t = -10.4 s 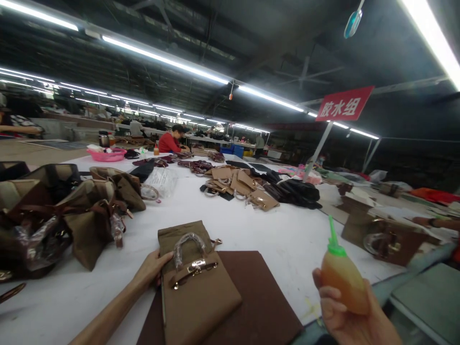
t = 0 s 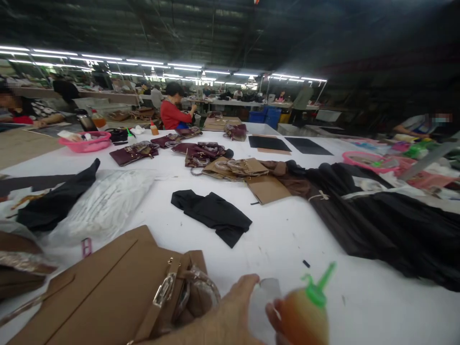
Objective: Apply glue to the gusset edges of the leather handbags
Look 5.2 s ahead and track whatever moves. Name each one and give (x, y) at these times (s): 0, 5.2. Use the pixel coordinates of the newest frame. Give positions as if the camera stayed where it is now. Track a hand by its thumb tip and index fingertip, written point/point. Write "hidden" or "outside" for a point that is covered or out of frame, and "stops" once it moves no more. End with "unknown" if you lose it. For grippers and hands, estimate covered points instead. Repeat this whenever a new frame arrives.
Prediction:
glue bottle with green nozzle: (305, 314) (139, 232)
left hand: outside/(259, 279) (152, 227)/(148, 225)

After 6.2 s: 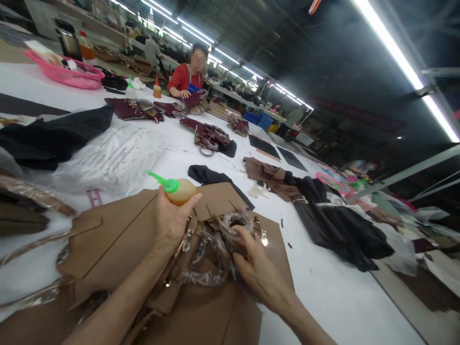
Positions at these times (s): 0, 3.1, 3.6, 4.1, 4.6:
bunch of flat brown handbags: (241, 235) (232, 341) stops

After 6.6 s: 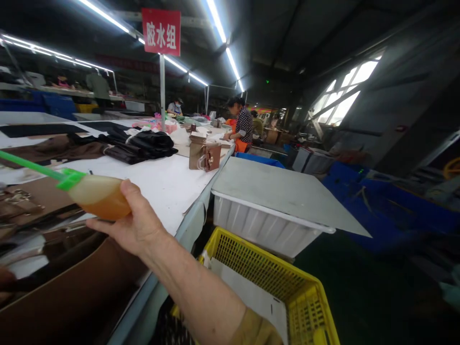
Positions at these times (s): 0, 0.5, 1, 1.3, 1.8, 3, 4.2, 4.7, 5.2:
glue bottle with green nozzle: (97, 196) (76, 204) (83, 209) (60, 239) (62, 245) (166, 248) (112, 249) (113, 253) (121, 256)
brown leather handbag with open gusset: hidden outside (41, 308) (60, 308) (71, 309) outside outside outside outside
right hand: (125, 183)/(116, 180) (85, 185)/(80, 188) (86, 191)/(80, 196) (61, 214)/(53, 223) (72, 215)/(53, 228) (163, 251)/(174, 222) (100, 264)/(124, 222) (103, 273)/(125, 230) (109, 267)/(133, 232)

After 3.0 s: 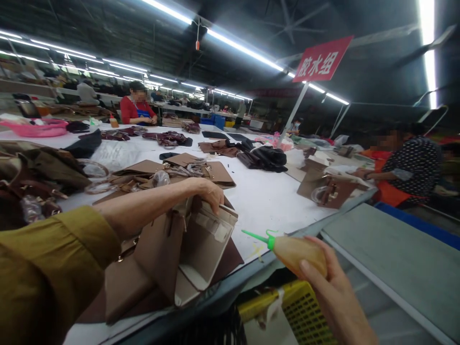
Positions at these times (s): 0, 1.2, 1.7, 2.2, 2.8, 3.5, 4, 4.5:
glue bottle with green nozzle: (298, 255) (271, 227) (270, 229) (273, 234) (272, 237) (297, 241) (298, 241) (288, 254)
brown leather handbag with open gusset: (187, 244) (178, 249) (179, 250) (180, 251) (181, 253) (213, 229) (215, 234) (216, 233)
right hand: (303, 256)/(306, 238) (267, 231)/(278, 213) (265, 237)/(277, 219) (272, 237)/(280, 224) (272, 246)/(280, 227) (298, 244)/(305, 230) (297, 246)/(306, 231) (288, 259)/(295, 242)

